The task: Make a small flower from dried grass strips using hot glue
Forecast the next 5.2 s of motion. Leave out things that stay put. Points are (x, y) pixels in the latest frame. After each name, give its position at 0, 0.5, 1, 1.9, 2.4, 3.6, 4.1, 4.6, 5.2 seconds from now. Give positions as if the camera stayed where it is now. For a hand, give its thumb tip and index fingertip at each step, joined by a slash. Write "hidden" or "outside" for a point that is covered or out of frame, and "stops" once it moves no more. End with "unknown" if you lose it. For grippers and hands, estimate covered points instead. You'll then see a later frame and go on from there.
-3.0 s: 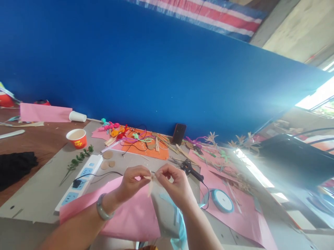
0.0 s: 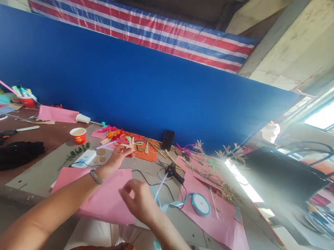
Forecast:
small dried grass flower: (130, 144) (121, 135) (136, 139) (132, 140) (132, 140) (133, 145) stops
large pink paper sheet: (100, 196) (95, 193) (90, 193) (95, 188) stops
black hot glue gun: (173, 172) (173, 172) (173, 172) (173, 172) (173, 172) (173, 172) (171, 170) (172, 167) (174, 163)
left hand: (134, 150)/(133, 151) (123, 142)/(121, 143) (137, 144)/(136, 146) (133, 144)/(132, 147) (132, 144)/(133, 148) (134, 149)/(132, 151) stops
right hand: (126, 201)/(124, 196) (98, 204)/(103, 180) (94, 208)/(96, 180) (136, 163)/(139, 158) (155, 158)/(156, 157) (165, 188)/(167, 193) (180, 181)/(179, 179) unknown

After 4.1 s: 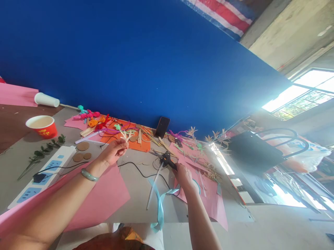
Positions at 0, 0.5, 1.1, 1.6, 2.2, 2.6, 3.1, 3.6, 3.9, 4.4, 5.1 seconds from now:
black hot glue gun: (167, 160) (168, 157) (170, 153) stops
light blue satin ribbon: (160, 205) (160, 205) (160, 205) (160, 205) (160, 205) (175, 199) (180, 186) (183, 177) (174, 184) (217, 168) (136, 169)
left hand: (128, 144)/(124, 147) (128, 144)/(124, 146) (126, 143)/(123, 145) (127, 143)/(123, 145) (128, 144)/(124, 146) (127, 144)/(124, 146) (127, 144)/(124, 146) (128, 145)/(124, 147) (128, 144)/(124, 146) (130, 147)/(126, 150) (128, 151)/(123, 156)

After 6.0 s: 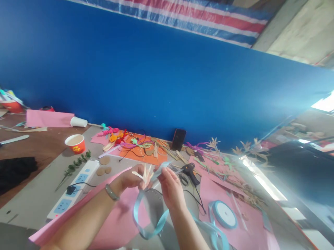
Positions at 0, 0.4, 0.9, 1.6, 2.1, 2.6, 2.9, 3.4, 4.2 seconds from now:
small dried grass flower: (146, 176) (145, 180) (143, 176) (141, 171) (143, 171) (150, 163) (153, 162) (156, 163) (159, 167)
light blue satin ribbon: (142, 198) (140, 199) (137, 205) (151, 204) (149, 203) (149, 200) (149, 198) (148, 198) (148, 196)
left hand: (147, 182)/(141, 184) (145, 189)/(141, 189) unknown
right hand: (163, 168)/(159, 168) (173, 167)/(171, 167) (170, 170)/(165, 171) (173, 188)/(169, 184) (172, 194)/(168, 188) (164, 175)/(166, 178) (162, 175)/(164, 180) (164, 170)/(164, 174) (159, 170)/(160, 175)

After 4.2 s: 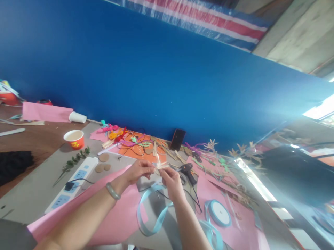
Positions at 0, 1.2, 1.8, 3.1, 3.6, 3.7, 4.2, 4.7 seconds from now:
small dried grass flower: (159, 165) (159, 162) (157, 160) (153, 154) (151, 151) (151, 151) (151, 151) (153, 153)
black hot glue gun: (188, 171) (188, 171) (188, 171) (207, 169) (209, 165) (218, 167) (226, 174) (172, 178)
light blue satin ribbon: (147, 194) (147, 194) (150, 198) (176, 191) (149, 201) (150, 200) (149, 201) (146, 201)
left hand: (156, 169)/(154, 170) (155, 167)/(153, 167) (154, 165)/(153, 165) (152, 161)/(150, 162) (148, 158)/(148, 157) (148, 158)/(147, 157) (149, 158)/(148, 160) (151, 160)/(150, 161)
right hand: (159, 169)/(160, 174) (159, 170)/(157, 171) (165, 173)/(164, 170) (196, 175)/(196, 175) (206, 174)/(214, 165) (215, 175)/(225, 168) (216, 178)/(218, 178) (164, 182)/(161, 188)

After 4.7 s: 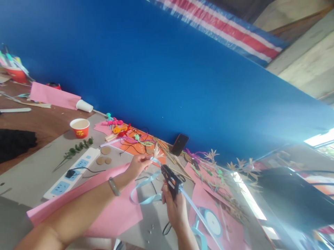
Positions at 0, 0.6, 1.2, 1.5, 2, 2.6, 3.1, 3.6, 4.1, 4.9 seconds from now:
black hot glue gun: (172, 181) (166, 174) (164, 171) (163, 171) (162, 170) (160, 171) (160, 172) (161, 173) (162, 172) (216, 184)
right hand: (165, 185)/(161, 189) (161, 178)/(158, 190) (161, 175)/(159, 189) (160, 174)/(159, 190) (160, 174)/(160, 191) (159, 174)/(159, 191) (158, 175)/(159, 192) (159, 175)/(160, 193) (160, 175)/(160, 190) (209, 183)/(212, 186)

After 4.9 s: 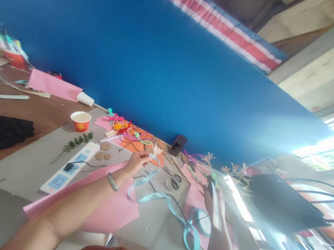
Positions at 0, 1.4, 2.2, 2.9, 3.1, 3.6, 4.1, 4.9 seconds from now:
small dried grass flower: (156, 151) (162, 160) stops
black hot glue gun: (212, 186) (198, 190) stops
left hand: (153, 158)/(152, 158) (158, 165)/(157, 166) (154, 158)/(155, 166) (156, 161)/(154, 166) (156, 161)/(154, 165) (155, 161)/(153, 162) (155, 162)/(153, 162) (156, 163)/(154, 165)
right hand: (205, 184)/(207, 187) (163, 175)/(164, 166) (160, 163)/(159, 164) (160, 164)/(158, 166) (159, 164)/(158, 166) (158, 164)/(157, 165) (159, 164)/(158, 165) (160, 163)/(160, 167)

